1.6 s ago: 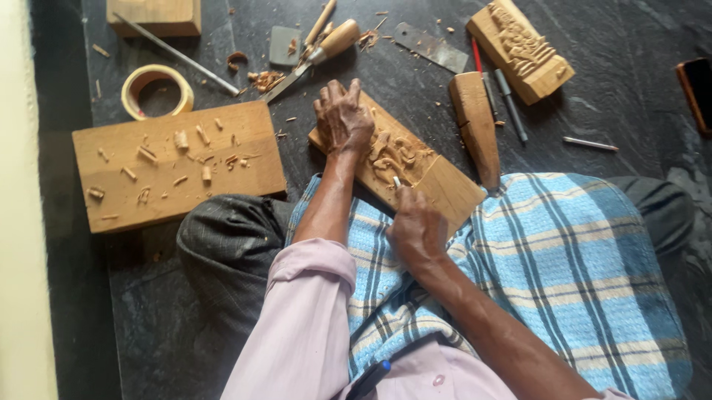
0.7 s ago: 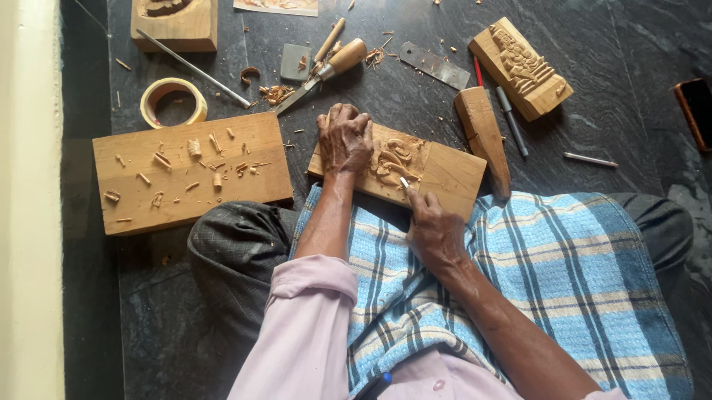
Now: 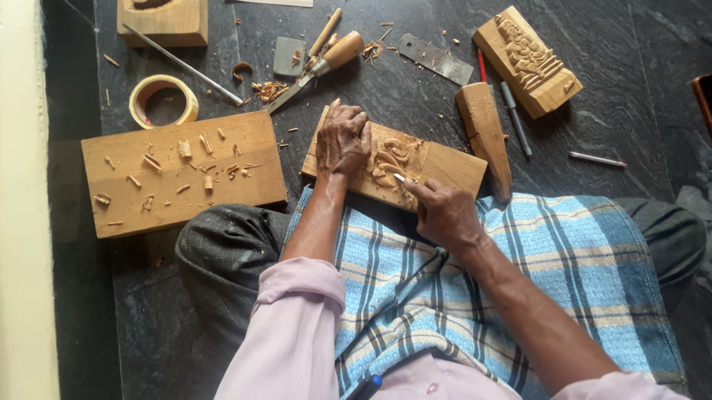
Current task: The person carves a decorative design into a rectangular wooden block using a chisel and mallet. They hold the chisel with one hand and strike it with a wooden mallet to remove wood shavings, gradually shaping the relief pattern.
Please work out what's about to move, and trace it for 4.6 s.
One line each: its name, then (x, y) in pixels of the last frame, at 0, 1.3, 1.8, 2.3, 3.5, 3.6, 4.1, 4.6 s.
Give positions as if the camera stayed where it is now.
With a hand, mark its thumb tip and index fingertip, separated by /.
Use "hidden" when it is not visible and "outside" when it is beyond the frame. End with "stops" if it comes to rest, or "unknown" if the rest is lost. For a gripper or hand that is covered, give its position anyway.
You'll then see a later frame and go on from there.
right hand: (422, 195)/(406, 186) (415, 200)/(407, 198) (410, 201)/(400, 189) (422, 200)/(413, 197) (423, 198)/(404, 188) (424, 208)/(414, 197) (414, 206)/(402, 201) (415, 193)/(401, 187)

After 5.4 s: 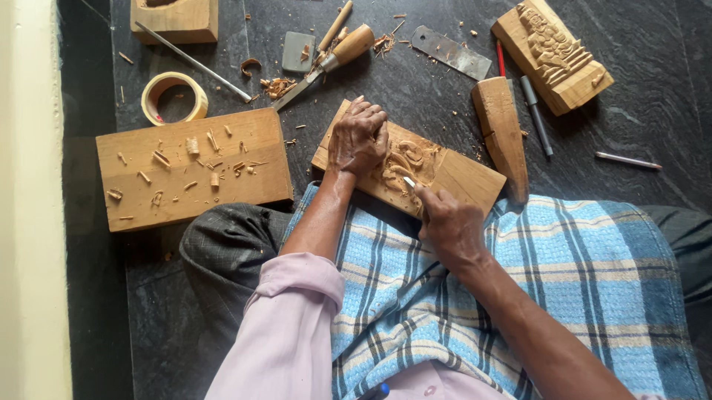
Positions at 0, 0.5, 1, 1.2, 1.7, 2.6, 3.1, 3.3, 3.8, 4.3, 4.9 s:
right hand: (423, 201)/(419, 193) (427, 183)/(413, 181) (449, 183)/(435, 178) (432, 188)/(435, 194) (422, 197)/(420, 193) (426, 182)/(414, 176) (432, 205)/(426, 201) (424, 208)/(415, 200) (422, 204)/(412, 193) (418, 211)/(414, 202) (424, 212)/(415, 196)

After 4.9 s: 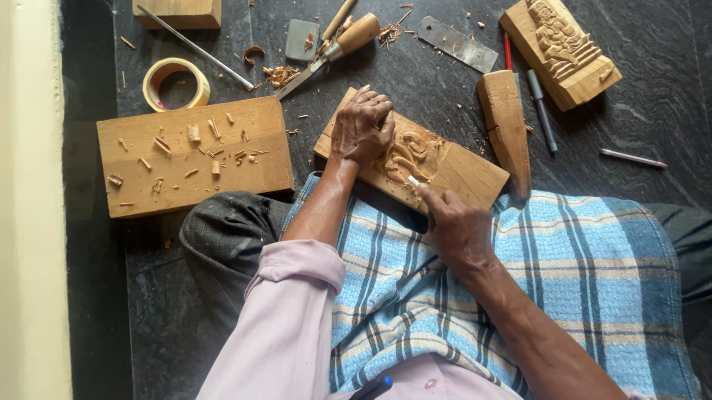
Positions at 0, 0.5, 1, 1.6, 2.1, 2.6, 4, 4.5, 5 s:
small thin metal carving chisel: (415, 182) (410, 177) (414, 177) (411, 177) (408, 169) (407, 169) (412, 169) (409, 164) (413, 169)
right hand: (429, 205)/(421, 189) (426, 198)/(415, 185) (433, 190)/(420, 188) (424, 189)/(417, 186) (429, 189)/(415, 184) (423, 187)/(411, 175) (425, 186)/(418, 178) (421, 183)/(414, 171) (441, 183)/(432, 165)

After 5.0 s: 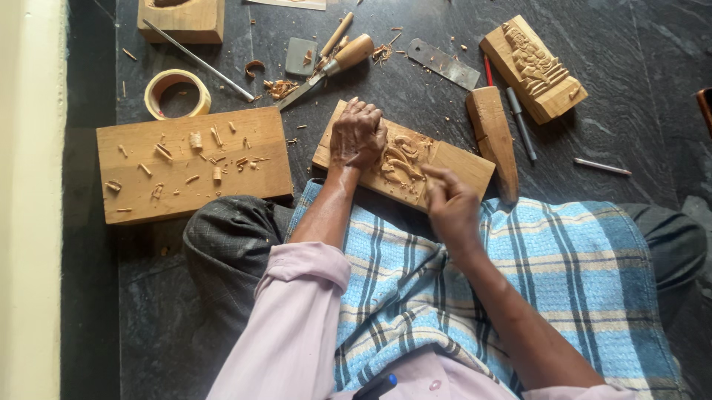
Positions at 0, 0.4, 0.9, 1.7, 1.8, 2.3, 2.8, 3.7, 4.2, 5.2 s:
right hand: (429, 187)/(421, 171) (416, 196)/(410, 187) (417, 189)/(405, 181) (420, 194)/(407, 181) (414, 187)/(402, 169) (424, 199)/(410, 184) (420, 188)/(409, 180) (419, 194)/(408, 182) (422, 194)/(410, 189) (419, 193)/(409, 188)

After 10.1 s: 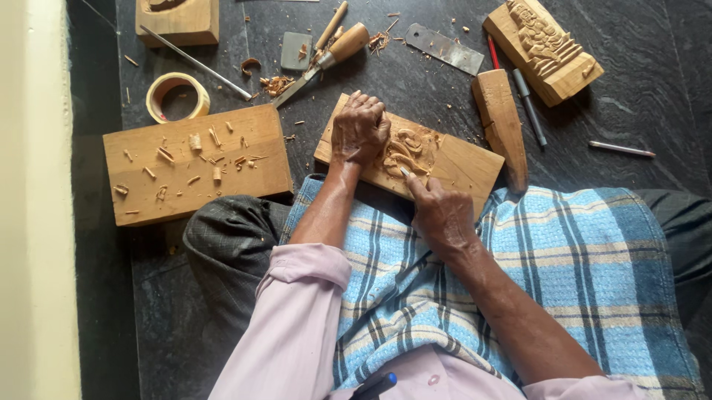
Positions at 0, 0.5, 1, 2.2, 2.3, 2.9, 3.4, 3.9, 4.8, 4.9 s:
rectangular wooden block with partly carved relief: (408, 154) (409, 156) (408, 157) (407, 158) (407, 158) (409, 158) (411, 160) (419, 165) (425, 151) (416, 155)
small thin metal carving chisel: (405, 172) (402, 166) (409, 174) (407, 167) (405, 166) hidden hidden (443, 168) (455, 156) (456, 154)
left hand: (381, 113)/(380, 117) (385, 118)/(381, 116) (382, 116)/(381, 117) (385, 121)/(380, 119) (384, 118)/(381, 119) (369, 92)/(375, 84) (371, 173)/(354, 168) (371, 180)/(382, 180) (332, 153)/(326, 161) (319, 152)/(325, 153)
right hand: (421, 185)/(410, 179) (419, 182)/(408, 173) (423, 187)/(416, 185) (414, 177)/(415, 178) (426, 176)/(412, 173) (474, 133)/(486, 140) (478, 126)/(484, 134) (444, 237)/(455, 141) (462, 187)/(452, 151) (451, 198)/(471, 133)

